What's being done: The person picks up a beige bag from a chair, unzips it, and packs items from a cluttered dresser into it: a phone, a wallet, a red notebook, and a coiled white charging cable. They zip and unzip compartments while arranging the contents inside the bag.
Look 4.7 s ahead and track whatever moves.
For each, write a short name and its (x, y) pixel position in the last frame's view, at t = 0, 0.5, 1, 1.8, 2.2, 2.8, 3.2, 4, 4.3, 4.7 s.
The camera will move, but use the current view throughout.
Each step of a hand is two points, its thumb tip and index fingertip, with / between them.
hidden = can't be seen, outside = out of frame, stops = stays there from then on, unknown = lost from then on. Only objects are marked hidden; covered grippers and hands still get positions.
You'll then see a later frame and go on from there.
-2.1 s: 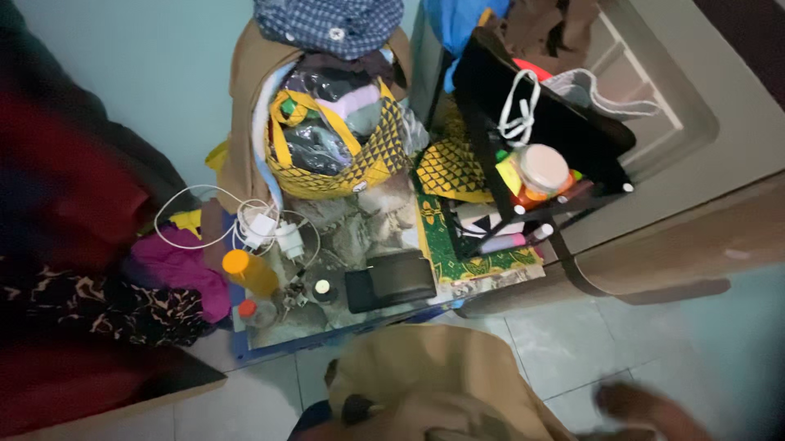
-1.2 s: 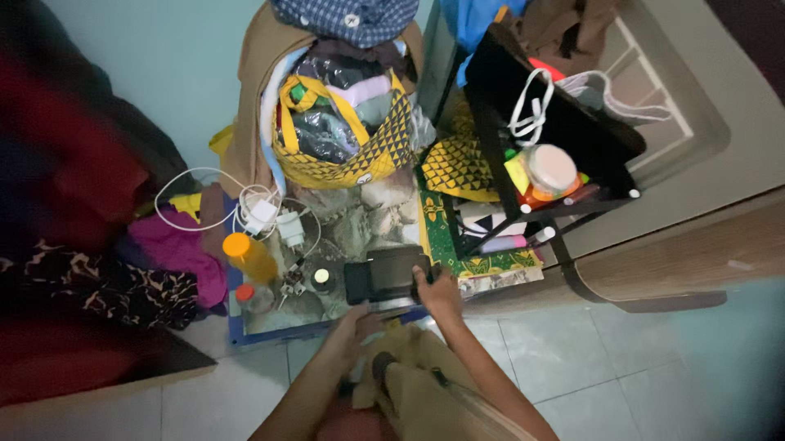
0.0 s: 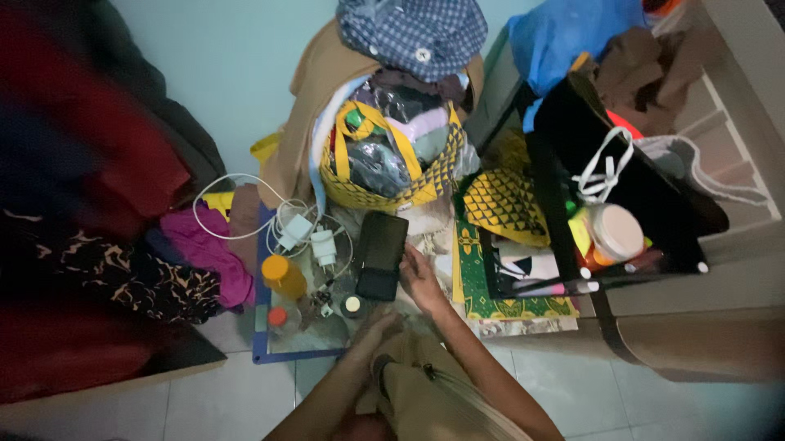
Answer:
beige zippered bag: (439, 390) (434, 408) outside (457, 319) (467, 257) (465, 217) (470, 240) (483, 258) (487, 248) (485, 249)
black wallet: (381, 252) (369, 242) stops
left hand: (394, 316)/(401, 315) (430, 432)/(476, 382) outside/(494, 415) (458, 333)/(463, 311) (519, 292)/(515, 255) (494, 228)/(492, 215) (495, 271)/(490, 258) (491, 259)/(477, 260) (444, 255)/(433, 260) (437, 257)/(416, 273)
right hand: (402, 263)/(403, 244) (414, 261)/(417, 246) (515, 353)/(501, 329) (568, 423)/(518, 364) (485, 341)/(514, 298) (483, 342)/(491, 324) (460, 331)/(483, 311) (498, 346)/(573, 332) (528, 311)/(569, 300) (520, 305)/(563, 298)

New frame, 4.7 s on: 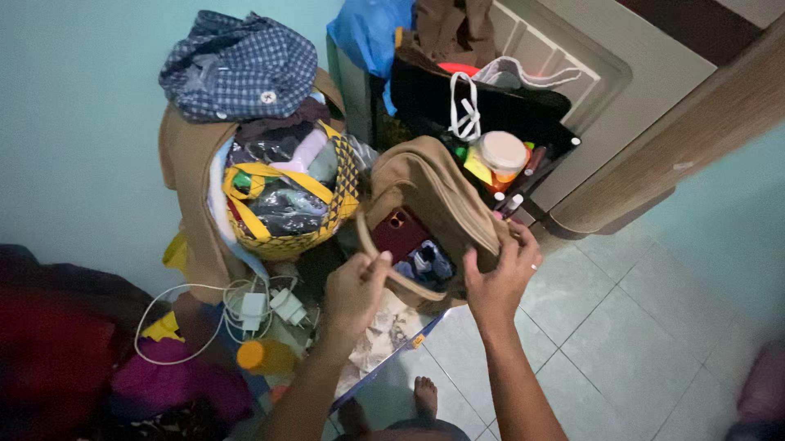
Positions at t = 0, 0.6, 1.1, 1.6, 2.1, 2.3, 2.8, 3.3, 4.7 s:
white charger adapter: (253, 309) (253, 309) (253, 309) (247, 305) (169, 299) (135, 288) (140, 279) (276, 334) (395, 322)
white charging cable: (244, 293) (244, 293) (244, 293) (244, 287) (211, 267) (190, 254) (206, 250) (346, 321) (484, 372)
left hand: (386, 255)/(379, 278) (293, 354)/(294, 357) (231, 318)/(231, 312) (257, 315)/(228, 302) (184, 307)/(159, 301) (153, 304)/(117, 290) (163, 299)/(117, 259) (282, 369)/(274, 309) (407, 333)/(384, 316)
right hand: (472, 250)/(498, 225) (366, 339)/(371, 323) (283, 310)/(282, 295) (274, 305)/(270, 292) (246, 301)/(239, 278) (215, 283)/(206, 259) (153, 247)/(148, 232) (320, 301)/(319, 296) (476, 341)/(466, 364)

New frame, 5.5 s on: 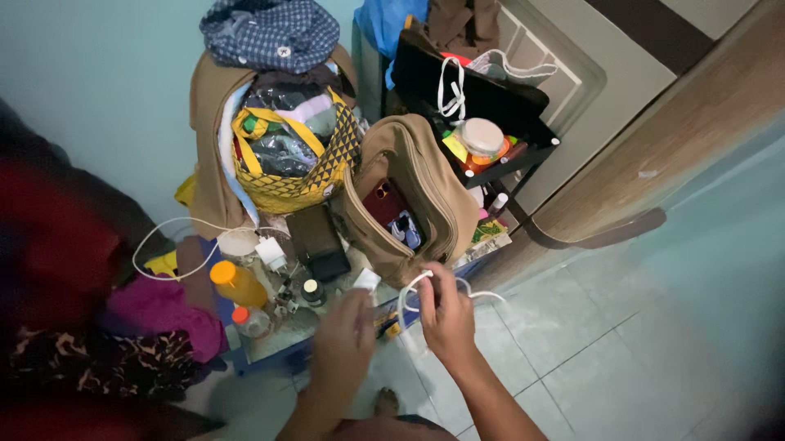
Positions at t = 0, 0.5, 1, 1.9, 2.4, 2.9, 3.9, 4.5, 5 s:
white charging cable: (423, 292) (380, 337) (433, 295) (531, 280) (463, 315) (428, 308) (457, 261) (433, 227) (471, 293)
left hand: (371, 318)/(372, 297) (374, 324)/(387, 312) (371, 238)/(375, 269) (457, 236)/(491, 239) (436, 296)/(452, 308) (423, 275)/(438, 301) (411, 224)/(419, 258) (405, 187)/(426, 207) (473, 277)/(481, 300)
right hand: (422, 281)/(426, 265) (414, 310)/(393, 310) (409, 334)/(400, 340) (517, 363)/(522, 361) (477, 343)/(481, 338) (473, 313)/(463, 299) (503, 319)/(508, 302) (475, 334)/(476, 332) (477, 320)/(480, 315)

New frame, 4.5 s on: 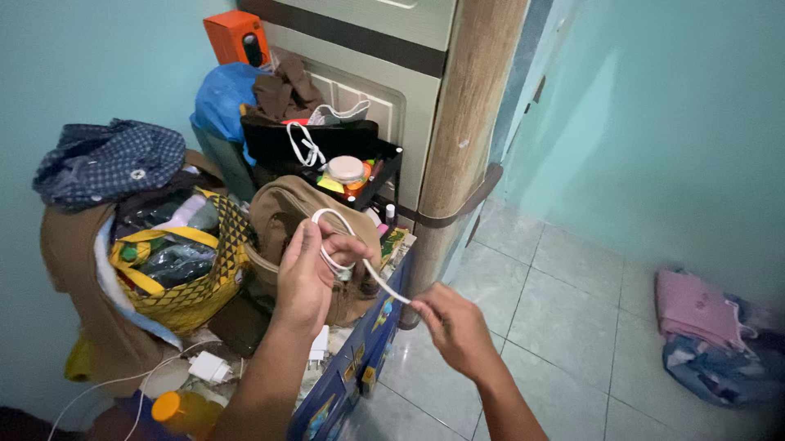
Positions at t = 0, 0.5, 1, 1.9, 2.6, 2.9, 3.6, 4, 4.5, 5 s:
white charging cable: (343, 245) (395, 277) (399, 297) (339, 250) (397, 302) (398, 302) (360, 269) (366, 268) (363, 262) (397, 292)
left hand: (306, 224)/(329, 232) (391, 265)/(407, 280) (383, 266)/(388, 292) (314, 226)/(337, 229) (376, 270)/(385, 295) (373, 267)/(378, 292) (322, 243)/(332, 264) (320, 246)/(335, 263) (331, 251)/(360, 257) (365, 274)/(412, 291)
right hand: (416, 307)/(417, 306) (408, 291)/(408, 287) (409, 287)/(403, 294) (402, 335)/(407, 331) (418, 274)/(418, 267) (410, 301)/(402, 299) (419, 288)/(419, 284) (406, 301)/(402, 295) (406, 326)/(388, 318) (385, 321)/(395, 301)

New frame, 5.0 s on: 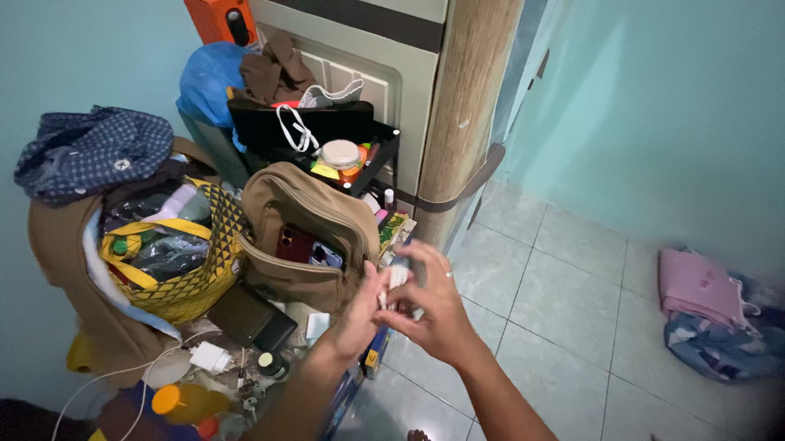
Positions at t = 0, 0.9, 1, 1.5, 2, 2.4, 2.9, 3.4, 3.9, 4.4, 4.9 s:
white charging cable: (395, 284) (383, 322) (386, 307) (390, 302) (392, 289) (394, 282) (408, 288) (405, 285) (390, 282) (380, 279) (345, 290)
left hand: (361, 265)/(410, 282) (391, 271)/(391, 270) (395, 285)/(385, 272) (380, 282)/(393, 275) (383, 270)/(393, 261) (384, 263)/(394, 257) (379, 279)/(393, 278) (376, 267)/(383, 258) (385, 276)/(394, 258) (373, 287)/(372, 261) (334, 283)/(340, 265)
right hand: (382, 314)/(393, 295) (397, 309)/(393, 286) (405, 296)/(404, 278) (412, 280)/(401, 286) (404, 286)/(407, 266) (415, 276)/(416, 266) (420, 271)/(410, 258) (415, 271)/(407, 256) (406, 280)/(415, 252) (401, 273)/(391, 263) (360, 287)/(358, 265)

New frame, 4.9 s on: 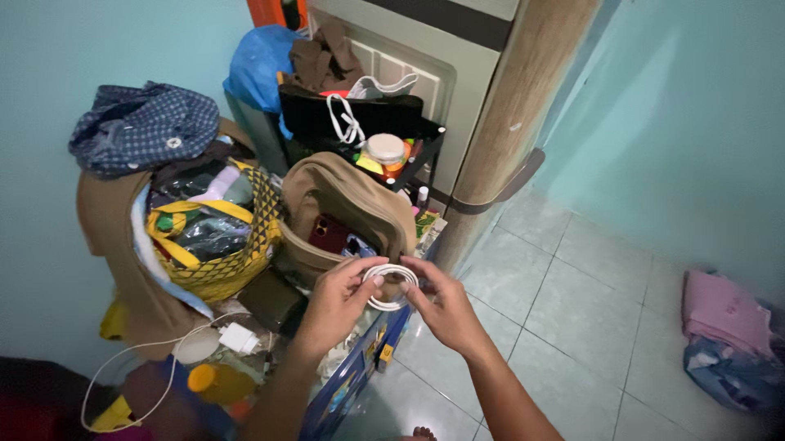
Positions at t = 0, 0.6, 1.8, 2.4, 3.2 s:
white charging cable: (389, 287) (352, 289) (347, 220) (321, 227) (311, 264)
left hand: (380, 279)/(386, 261) (334, 285)/(335, 251) (312, 267)/(320, 248) (315, 275)/(317, 267) (314, 274)/(317, 264)
right hand: (405, 286)/(403, 262) (367, 285)/(369, 264) (366, 221)/(367, 210) (333, 234)/(334, 218) (328, 254)/(318, 250)

